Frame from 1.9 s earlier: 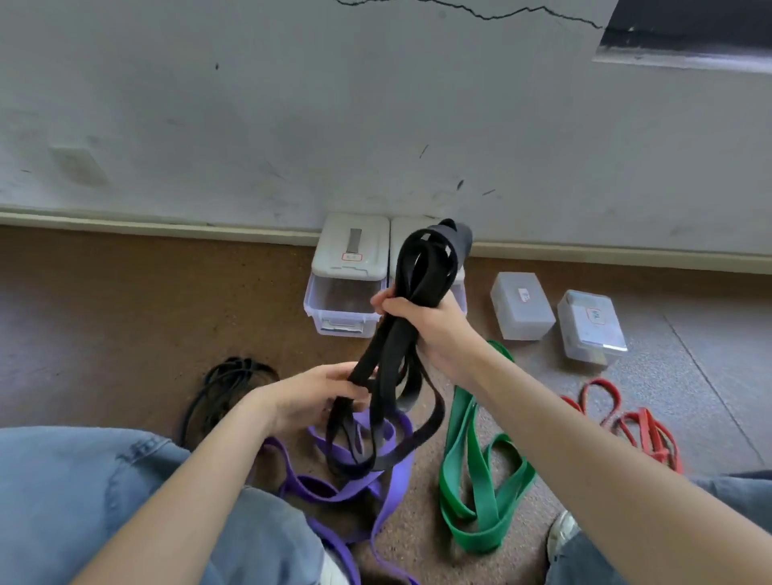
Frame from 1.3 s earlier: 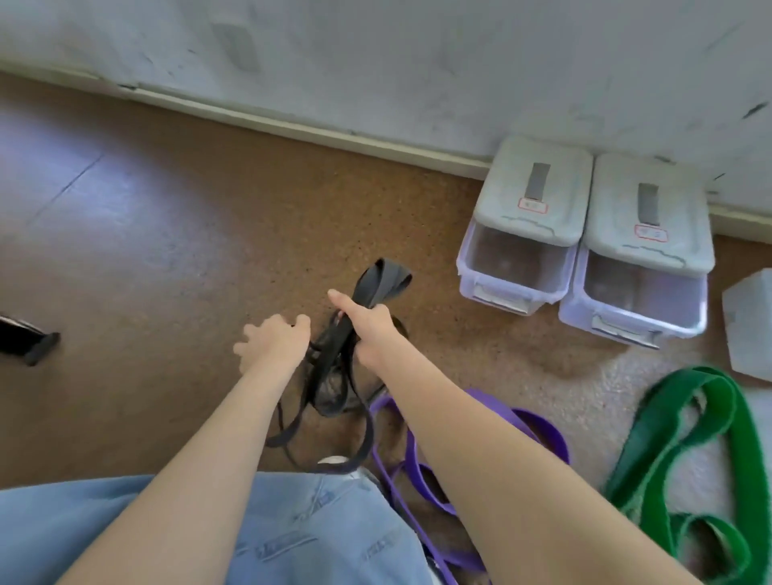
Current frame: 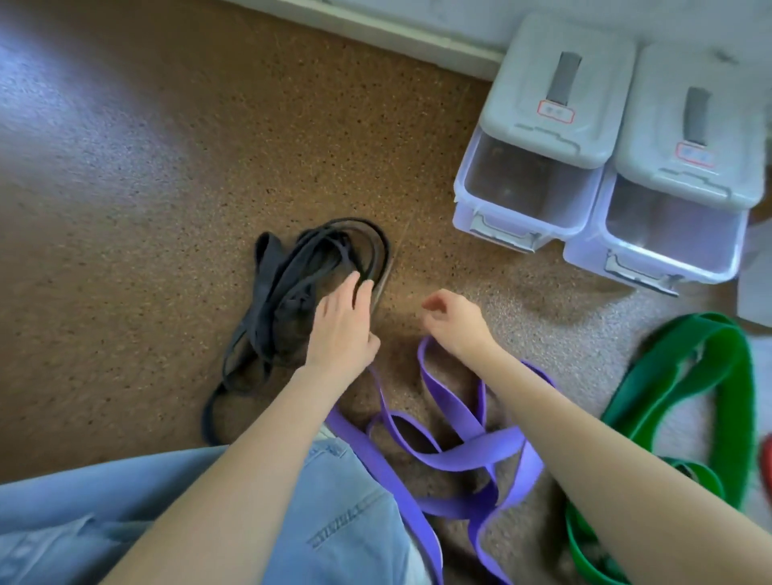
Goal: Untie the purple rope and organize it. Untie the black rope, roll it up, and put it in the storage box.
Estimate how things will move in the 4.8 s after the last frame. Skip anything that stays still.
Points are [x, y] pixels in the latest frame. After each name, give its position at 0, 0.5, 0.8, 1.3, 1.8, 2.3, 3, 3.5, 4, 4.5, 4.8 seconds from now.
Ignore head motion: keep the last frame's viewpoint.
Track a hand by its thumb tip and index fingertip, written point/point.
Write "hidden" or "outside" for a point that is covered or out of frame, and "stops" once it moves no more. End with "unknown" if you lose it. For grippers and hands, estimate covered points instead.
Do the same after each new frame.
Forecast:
knotted black resistance band: [316, 277] [316, 277] [316, 277] [316, 277] [316, 277] [316, 277] [316, 277] [316, 277] [316, 277] [302, 293] [293, 277]
purple resistance band: [458, 452] [476, 437] [570, 363] [527, 387] [498, 407] [498, 394] [474, 412] [476, 364] [501, 359] stops
left hand: [372, 331]/[367, 277] [452, 351]/[466, 352] [508, 293]/[477, 269] [520, 405]/[507, 379] [412, 396]/[401, 391] [386, 335]/[376, 312] [454, 370]/[414, 354] [445, 389]/[420, 382] [353, 329]/[342, 313] [293, 313]/[290, 303] [292, 266]/[293, 259]
right hand: [421, 313]/[422, 304] [507, 390]/[522, 370] [579, 311]/[606, 293] [520, 374]/[565, 331] [501, 361]/[494, 347] [427, 340]/[427, 308] [495, 395]/[526, 343] [521, 302]/[552, 267] [409, 317]/[390, 283] [319, 331]/[294, 287] [309, 285]/[302, 260]

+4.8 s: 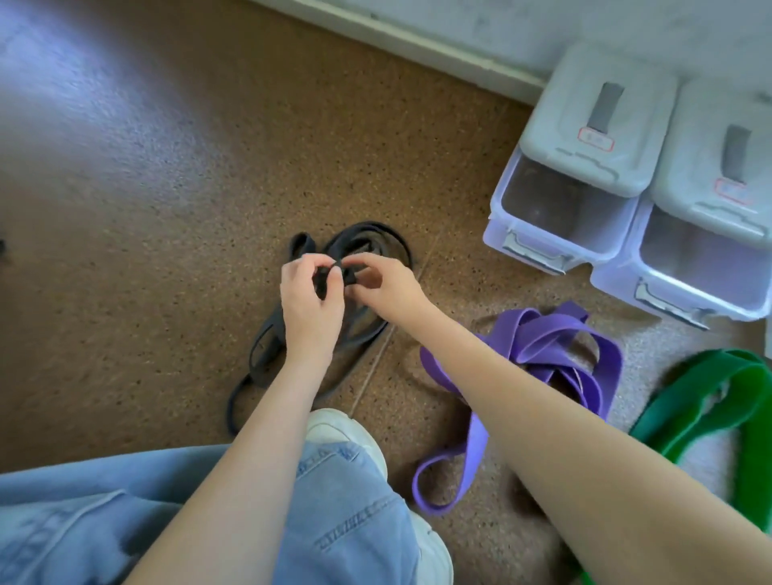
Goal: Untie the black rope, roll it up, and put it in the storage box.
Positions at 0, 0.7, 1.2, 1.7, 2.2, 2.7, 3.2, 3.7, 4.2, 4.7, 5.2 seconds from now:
knotted black resistance band: [337, 280] [659, 214] outside hidden outside outside outside hidden hidden hidden hidden
left hand: [334, 269]/[335, 264] outside outside unknown

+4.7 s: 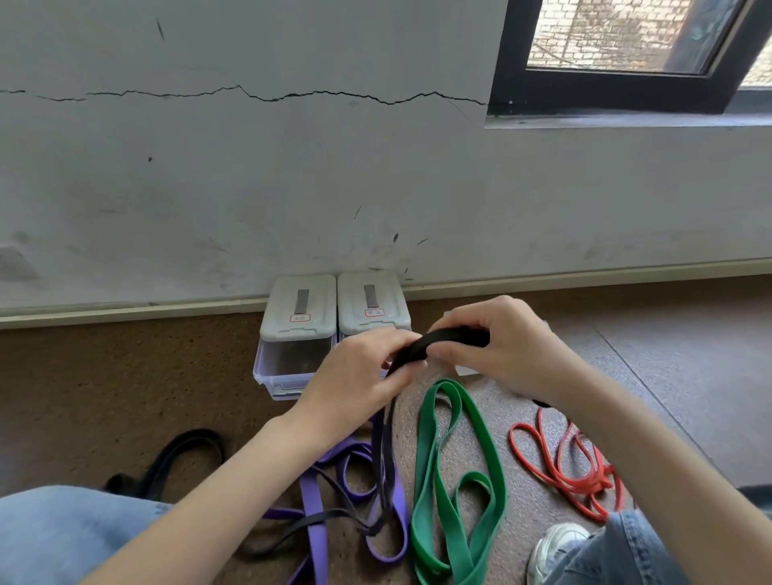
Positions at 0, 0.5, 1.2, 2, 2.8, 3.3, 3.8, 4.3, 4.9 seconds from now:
knotted black resistance band: [398, 364] [407, 359] [410, 351] [423, 352] [424, 335] [429, 339] [451, 326] [431, 329] [445, 324]
left hand: [425, 364]/[431, 338] [419, 367]/[418, 361] [405, 366]/[400, 358] [428, 370]/[403, 358] [427, 344]/[420, 361] [447, 352]/[428, 340] [438, 364]/[436, 377] [414, 352]/[401, 355] [407, 335]/[404, 341]
right hand: [426, 348]/[416, 343] [433, 330]/[424, 321] [435, 324]/[434, 320] [423, 361]/[419, 367] [438, 365]/[434, 360] [454, 328]/[461, 354] [466, 317]/[465, 340] [446, 325]/[453, 350] [457, 347]/[440, 340]

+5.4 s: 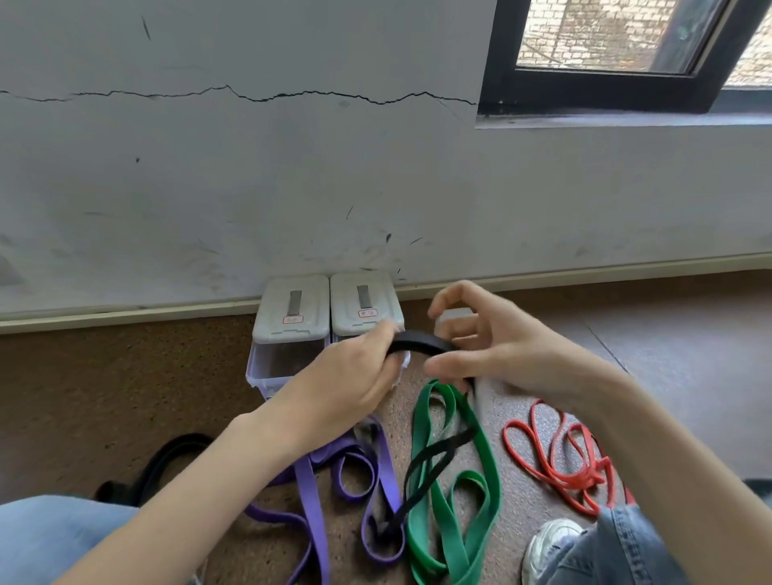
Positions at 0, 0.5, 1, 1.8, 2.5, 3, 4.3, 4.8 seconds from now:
knotted black resistance band: [434, 346] [450, 335] [466, 399] [494, 378] [456, 413] [501, 406] [437, 430] [426, 424]
left hand: [408, 347]/[407, 362] [404, 346]/[401, 336] [418, 360]/[427, 337] [335, 367]/[340, 359] [415, 379]/[415, 376] [332, 314]/[339, 312] [394, 372]/[403, 365] [379, 357]/[399, 355]
right hand: [427, 373]/[429, 330] [430, 353]/[446, 315] [404, 375]/[422, 342] [487, 293]/[487, 292] [411, 340]/[401, 329] [455, 343]/[451, 334] [409, 353]/[387, 343] [383, 382]/[386, 333]

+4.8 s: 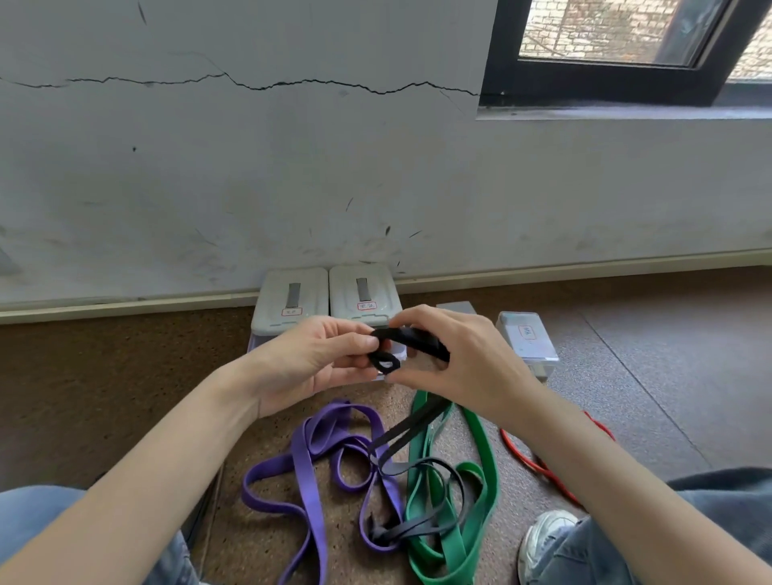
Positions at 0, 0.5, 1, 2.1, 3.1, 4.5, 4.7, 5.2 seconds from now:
knotted black resistance band: [425, 414] [425, 428] [403, 379] [392, 351] [367, 313] [377, 356] [355, 308] [388, 362]
left hand: [379, 347]/[398, 345] [388, 390]/[400, 380] [390, 337]/[394, 319] [383, 347]/[389, 327] [377, 315]/[373, 299] [381, 358]/[389, 337] [354, 303]/[360, 292] [388, 356]/[395, 338]
right hand: [382, 372]/[386, 323] [382, 384]/[365, 358] [391, 348]/[400, 322] [399, 340]/[392, 313] [387, 343]/[398, 323] [398, 340]/[389, 316] [388, 344]/[400, 336] [408, 336]/[388, 323]

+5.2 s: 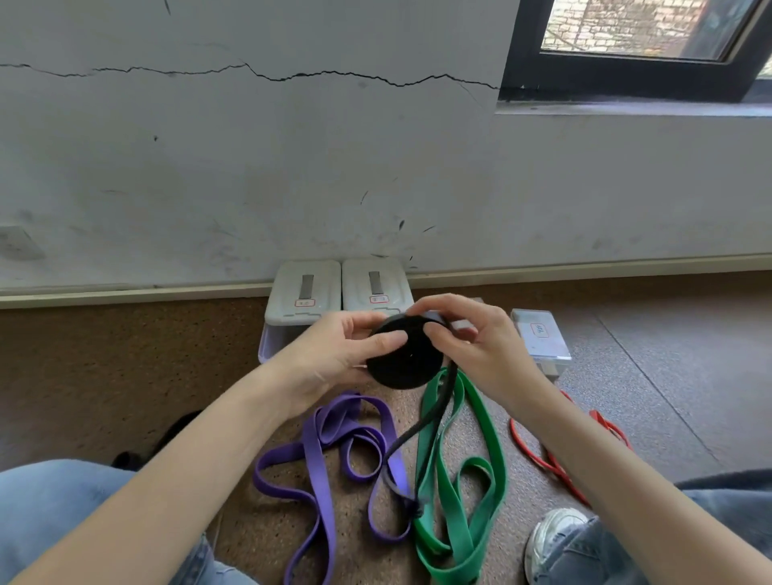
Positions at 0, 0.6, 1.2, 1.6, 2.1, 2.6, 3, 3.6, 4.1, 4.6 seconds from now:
knotted black resistance band: [405, 351] [395, 315] [376, 290] [392, 290] [377, 339] [366, 317] [387, 351] [380, 336] [376, 375] [373, 354]
left hand: [406, 345]/[412, 328] [383, 310]/[386, 297] [363, 293]/[370, 280] [385, 305]/[394, 287] [391, 298]/[398, 295] [366, 275]/[364, 270] [403, 309]/[405, 307] [370, 300]/[373, 299] [387, 330]/[397, 330] [370, 305]/[370, 307]
right hand: [425, 326]/[407, 312] [420, 332]/[432, 317] [415, 330]/[425, 315] [420, 318]/[433, 297] [412, 330]/[410, 305] [397, 337]/[408, 316] [414, 329]/[408, 307] [409, 351]/[425, 335] [416, 357]/[398, 329] [409, 345]/[408, 333]

